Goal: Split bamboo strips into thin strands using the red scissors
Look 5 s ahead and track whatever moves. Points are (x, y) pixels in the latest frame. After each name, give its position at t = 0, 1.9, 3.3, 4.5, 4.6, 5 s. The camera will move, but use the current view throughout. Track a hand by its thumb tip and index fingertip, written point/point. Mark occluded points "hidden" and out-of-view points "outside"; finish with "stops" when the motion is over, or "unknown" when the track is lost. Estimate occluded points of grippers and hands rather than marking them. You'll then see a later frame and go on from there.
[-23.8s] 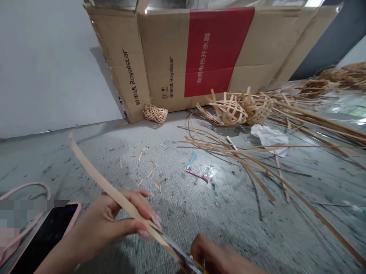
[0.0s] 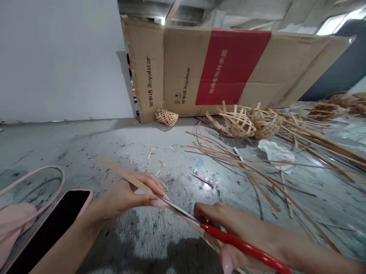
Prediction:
red-handled scissors: (209, 229) (203, 242) (204, 244) (200, 242) stops
flat bamboo strip: (157, 197) (158, 202) (157, 200) (158, 204) stops
left hand: (162, 203)/(163, 196) (178, 224)/(177, 212) (165, 211)/(172, 205) (169, 222)/(170, 207) (166, 216)/(167, 206) (167, 214)/(170, 201)
right hand: outside/(215, 236) (192, 270)/(201, 249) outside/(219, 265) outside/(208, 253) outside/(209, 254) outside/(205, 257)

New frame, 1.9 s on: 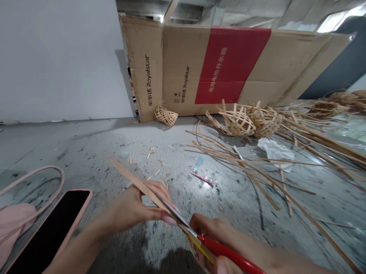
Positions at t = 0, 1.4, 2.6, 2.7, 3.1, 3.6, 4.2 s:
left hand: (178, 223)/(177, 211) (165, 210)/(171, 204) (168, 221)/(169, 206) (166, 215)/(167, 205) (166, 213)/(170, 200) (164, 213)/(166, 201) (166, 216)/(167, 205)
right hand: (192, 268)/(200, 247) outside/(219, 263) outside/(207, 252) outside/(209, 253) outside/(204, 256) outside/(214, 254) outside/(204, 247)

